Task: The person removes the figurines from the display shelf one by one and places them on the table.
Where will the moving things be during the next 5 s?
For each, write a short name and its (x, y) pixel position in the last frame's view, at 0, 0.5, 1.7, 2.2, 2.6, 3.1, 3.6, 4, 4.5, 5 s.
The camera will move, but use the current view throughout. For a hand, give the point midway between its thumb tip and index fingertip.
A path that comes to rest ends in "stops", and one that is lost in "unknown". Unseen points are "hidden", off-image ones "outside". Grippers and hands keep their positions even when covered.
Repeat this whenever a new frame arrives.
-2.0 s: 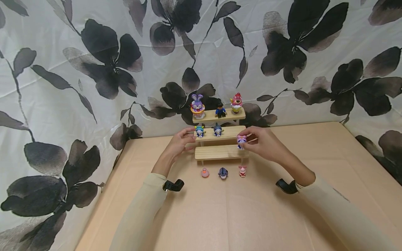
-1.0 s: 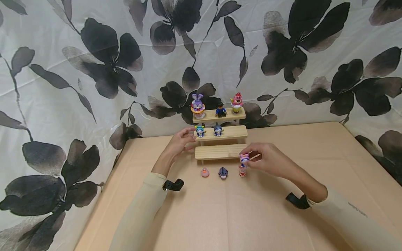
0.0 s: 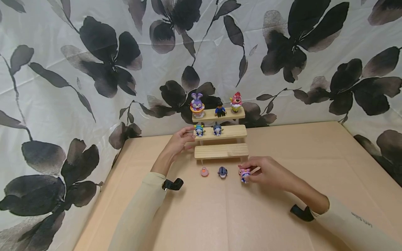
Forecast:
small figurine with pink hat: (245, 176) (246, 182) stops
right hand: (243, 176) (245, 182) (245, 186) (244, 186) (245, 185) (245, 184) (243, 171) (239, 160) (233, 150) (229, 141)

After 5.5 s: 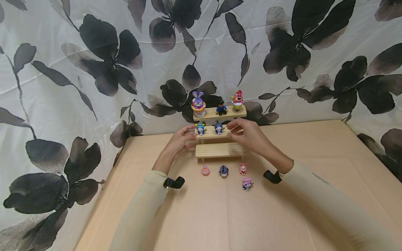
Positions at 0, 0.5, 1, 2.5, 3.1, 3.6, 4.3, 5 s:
small figurine with dark blue hat: (219, 128) (219, 128) (218, 128) (220, 130) (222, 138) (225, 145) (225, 157) (224, 170)
right hand: (227, 133) (222, 128) (217, 126) (218, 131) (221, 137) (224, 146) (224, 157) (221, 170)

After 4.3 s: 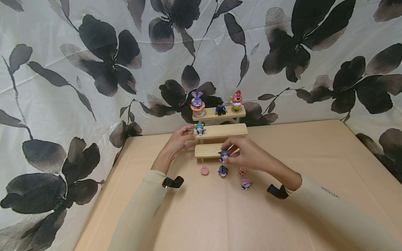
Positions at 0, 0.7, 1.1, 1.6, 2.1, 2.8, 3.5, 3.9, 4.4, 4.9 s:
small figurine with dark blue hat: (224, 156) (223, 169) (223, 173) (222, 180) (222, 184) stops
right hand: (223, 156) (220, 169) (219, 175) (219, 182) (220, 187) (220, 187) (222, 184) (223, 178) (221, 160) (216, 142)

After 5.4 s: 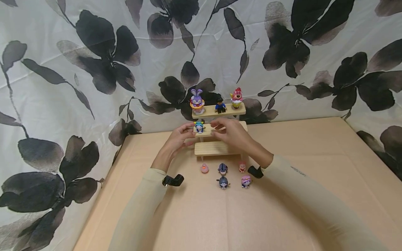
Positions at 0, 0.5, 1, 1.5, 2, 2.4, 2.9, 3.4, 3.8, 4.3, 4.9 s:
small figurine with teal and yellow hat: (199, 127) (199, 127) (199, 127) (199, 127) (199, 128) (198, 129) (200, 130) (203, 132) (206, 134) (210, 140) (211, 149)
right hand: (210, 129) (205, 127) (199, 125) (197, 126) (196, 126) (196, 128) (197, 128) (200, 129) (204, 132) (208, 139) (208, 149)

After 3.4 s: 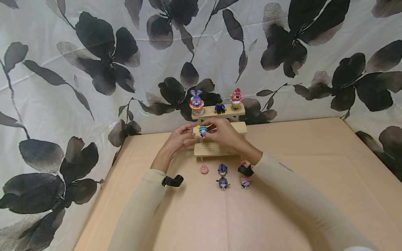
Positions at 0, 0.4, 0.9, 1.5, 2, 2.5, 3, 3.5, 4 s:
small figurine with teal and yellow hat: (203, 132) (206, 134) (210, 140) (211, 149) (210, 155) (209, 159) (206, 165) (204, 169) (203, 174)
right hand: (200, 129) (204, 132) (208, 139) (208, 149) (207, 155) (206, 159) (202, 166) (200, 171) (200, 176)

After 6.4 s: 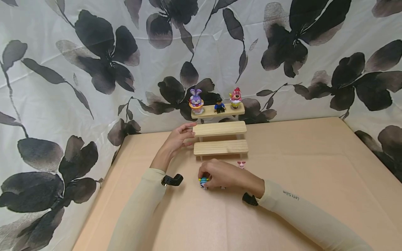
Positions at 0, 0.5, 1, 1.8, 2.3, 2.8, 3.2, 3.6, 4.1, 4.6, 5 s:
right hand: (200, 185) (202, 183) (210, 169) (220, 143) (228, 126) (235, 115) (241, 107) (239, 98) (236, 95) stops

